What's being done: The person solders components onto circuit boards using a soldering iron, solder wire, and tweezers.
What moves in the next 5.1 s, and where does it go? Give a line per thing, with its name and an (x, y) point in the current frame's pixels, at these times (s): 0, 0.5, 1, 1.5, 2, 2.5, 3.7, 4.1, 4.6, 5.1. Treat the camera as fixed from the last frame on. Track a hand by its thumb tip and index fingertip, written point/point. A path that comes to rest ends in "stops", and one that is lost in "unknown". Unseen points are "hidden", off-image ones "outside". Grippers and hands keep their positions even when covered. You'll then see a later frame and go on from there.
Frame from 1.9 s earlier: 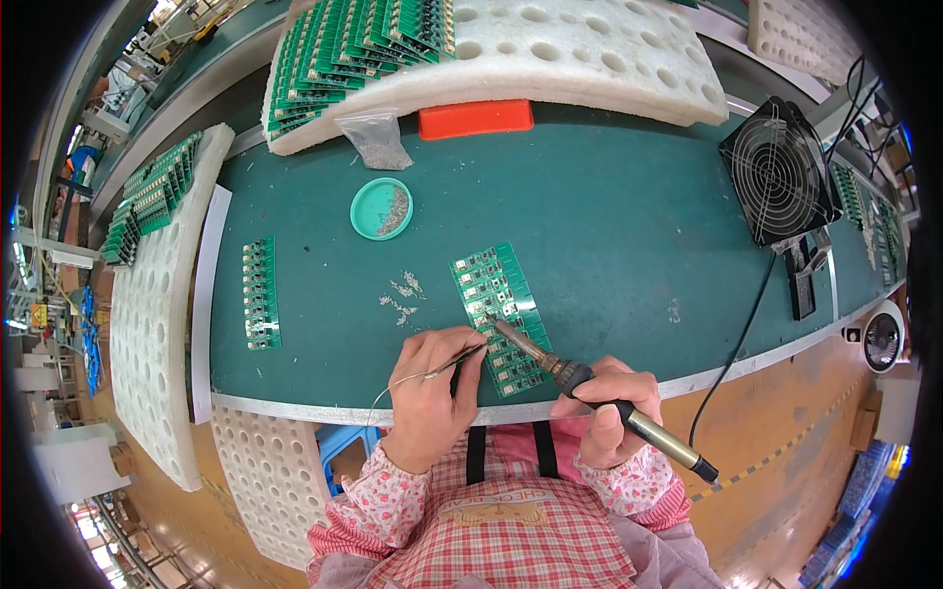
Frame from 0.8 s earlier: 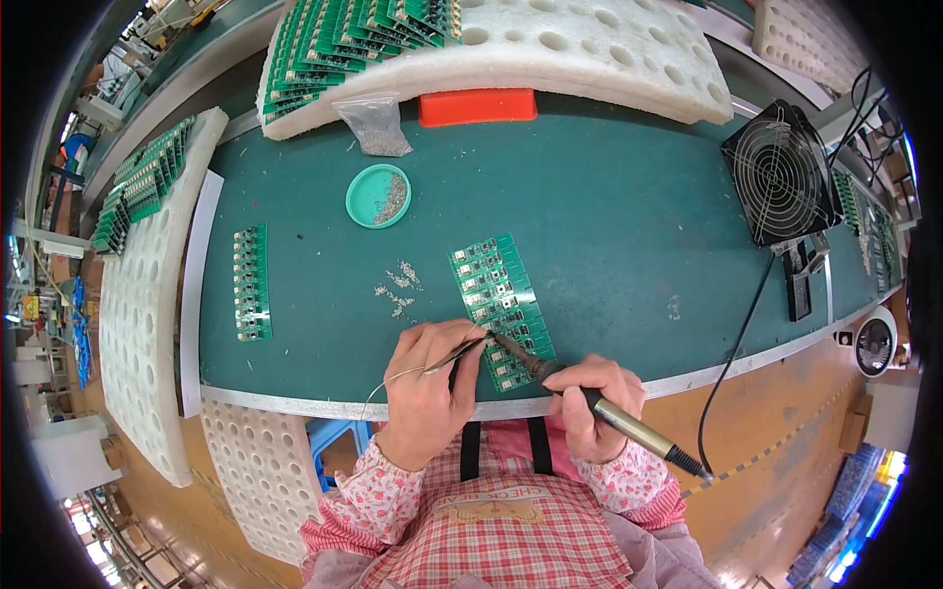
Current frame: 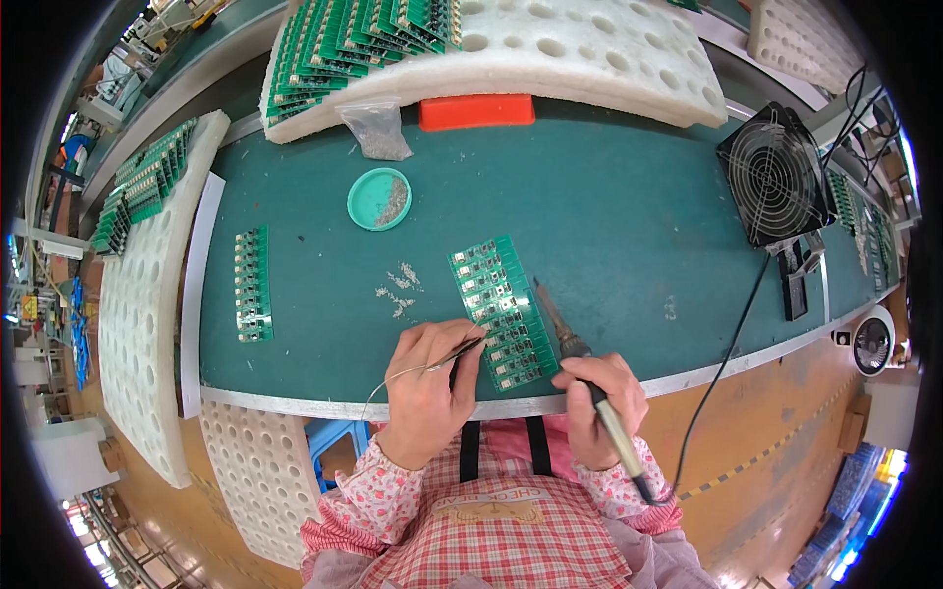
soldering iron: (592, 387) (544, 337) (569, 343) (570, 350) (569, 350) (568, 352) (562, 354) (574, 362) stops
black tweezers: (454, 353) (375, 335) (372, 323) (374, 324) (375, 323) (381, 330) hidden (423, 342) stops
solder wire: (404, 371) (335, 360) (332, 355) (334, 355) (334, 354) (341, 357) hidden (379, 363) stops
wide green circuit board panel: (502, 311) (489, 292) stops
left hand: (470, 346)/(475, 337) (402, 334)/(396, 323) (396, 317)/(393, 314) (397, 319)/(396, 310) (397, 318)/(397, 311) (405, 323)/(406, 315) unknown
right hand: (560, 379)/(572, 362) (519, 351)/(530, 302) (535, 352)/(552, 317) (537, 358)/(553, 325) (537, 358)/(554, 327) (537, 358)/(553, 329) (532, 362)/(548, 332) (544, 367)/(562, 344) stops

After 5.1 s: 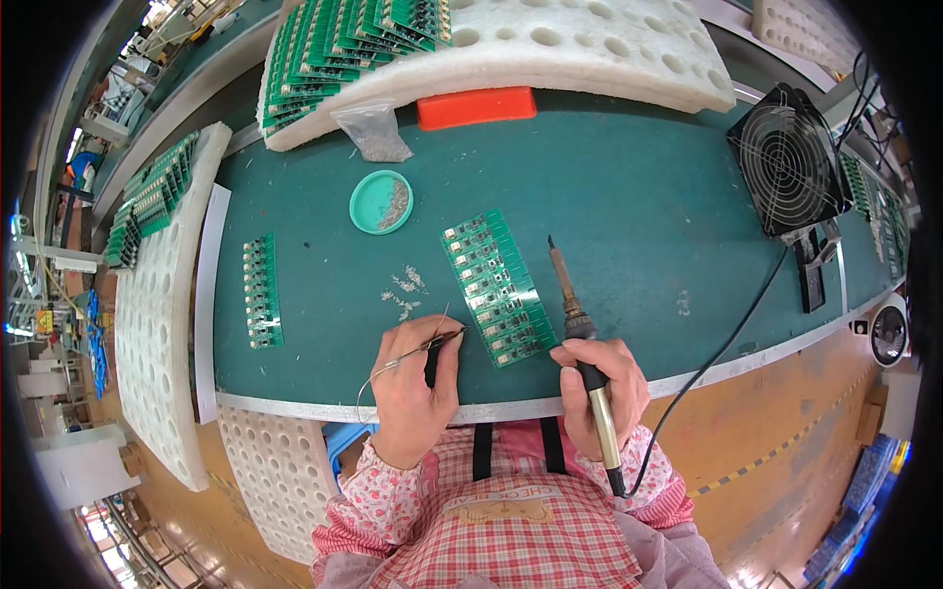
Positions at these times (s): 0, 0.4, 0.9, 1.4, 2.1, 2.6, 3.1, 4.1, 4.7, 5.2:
soldering iron: (586, 362) (584, 363) (583, 364) (608, 387) (593, 386) (602, 379) (590, 391) (540, 332) (564, 337) (564, 338)
black tweezers: (432, 343) (449, 340) (450, 340) (452, 341) (453, 342) (454, 343) (455, 343) (386, 332) (379, 328) (380, 325)
solder wire: (389, 364) (403, 361) (404, 362) (406, 363) (407, 364) (408, 363) (409, 363) (344, 359) stops
left hand: (448, 338)/(451, 328) (469, 342)/(468, 325) unknown
right hand: (557, 366)/(575, 346) (555, 368)/(572, 346) (553, 371)/(572, 346) (600, 401)/(588, 376) (586, 405)/(576, 376) (583, 366)/(574, 360) (553, 379)/(556, 369) (524, 346)/(521, 306) (538, 356)/(545, 324) (538, 357)/(545, 326)

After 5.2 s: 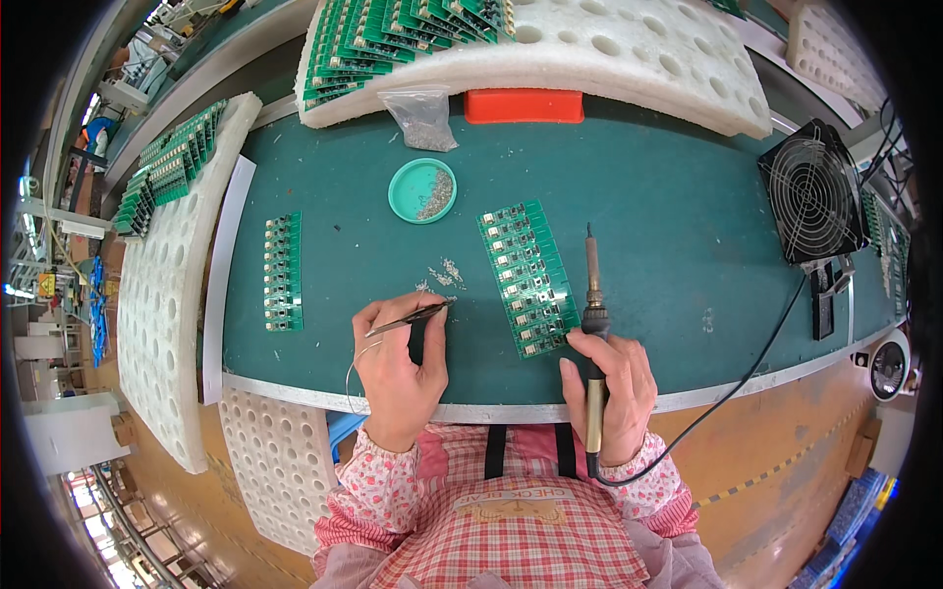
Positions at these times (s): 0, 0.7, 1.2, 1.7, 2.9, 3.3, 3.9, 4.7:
soldering iron: (595, 345) (595, 346) (602, 352) (599, 352) (634, 392) (632, 389) (641, 388) (618, 397)
black tweezers: (410, 317) (411, 318) (475, 340) (481, 342) (484, 341) (485, 341) (485, 341) hidden
solder wire: (367, 346) (368, 345) (425, 356) (432, 357) (433, 359) (432, 359) (432, 360) hidden
left hand: (435, 313)/(435, 303) (435, 312)/(437, 304) (496, 341)/(499, 327) (499, 340)/(505, 327) (502, 335)/(505, 324) unknown
right hand: (566, 361)/(580, 331) (566, 362)/(579, 332) (572, 359)/(589, 337) (568, 362)/(586, 337) (623, 401)/(619, 379) (620, 400)/(616, 378) (623, 380)/(621, 370) (582, 379)/(589, 371)

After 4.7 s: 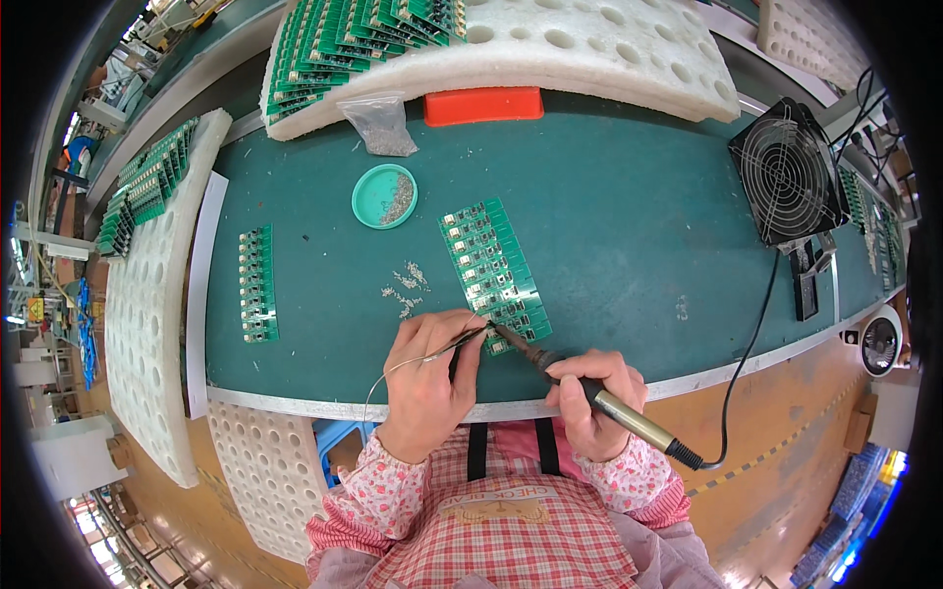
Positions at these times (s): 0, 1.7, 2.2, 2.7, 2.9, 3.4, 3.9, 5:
soldering iron: (591, 390) (588, 391) (610, 393) stops
black tweezers: hidden (456, 342) (457, 340) (397, 331) (381, 323) (379, 316) (382, 317) (452, 351)
solder wire: hidden (405, 361) (406, 360) (351, 355) (342, 353) (340, 350) (342, 350) (403, 369)
right hand: (553, 374)/(559, 366) (555, 389)/(559, 373) (582, 387)/(581, 378) (595, 387)/(591, 371) (606, 388)/(600, 370) (611, 391)/(602, 372) (612, 393)/(604, 371) (599, 385)/(596, 371)

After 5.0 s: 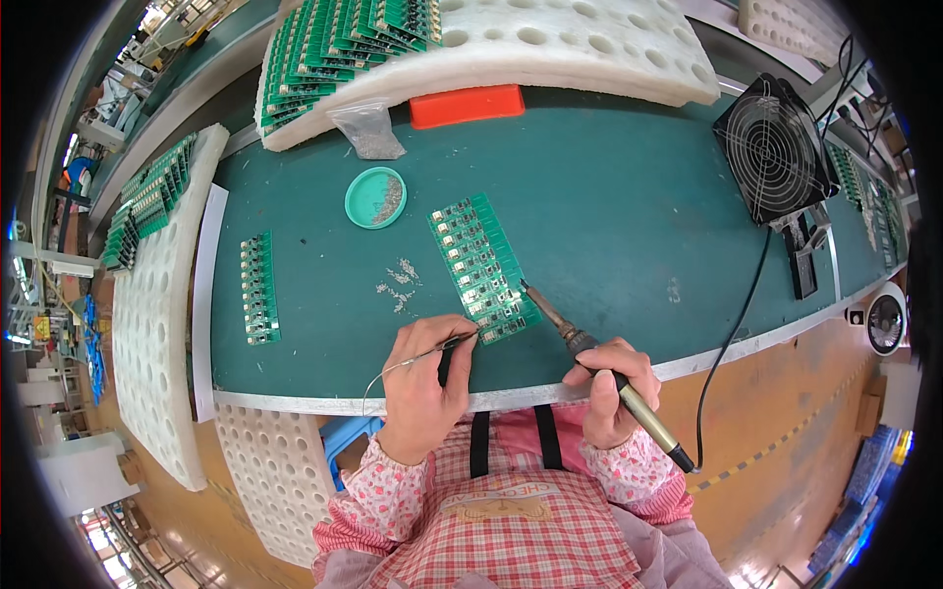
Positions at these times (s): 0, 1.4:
soldering iron: (609, 373) (595, 391)
right hand: (591, 370)/(587, 356) (588, 402)/(577, 384)

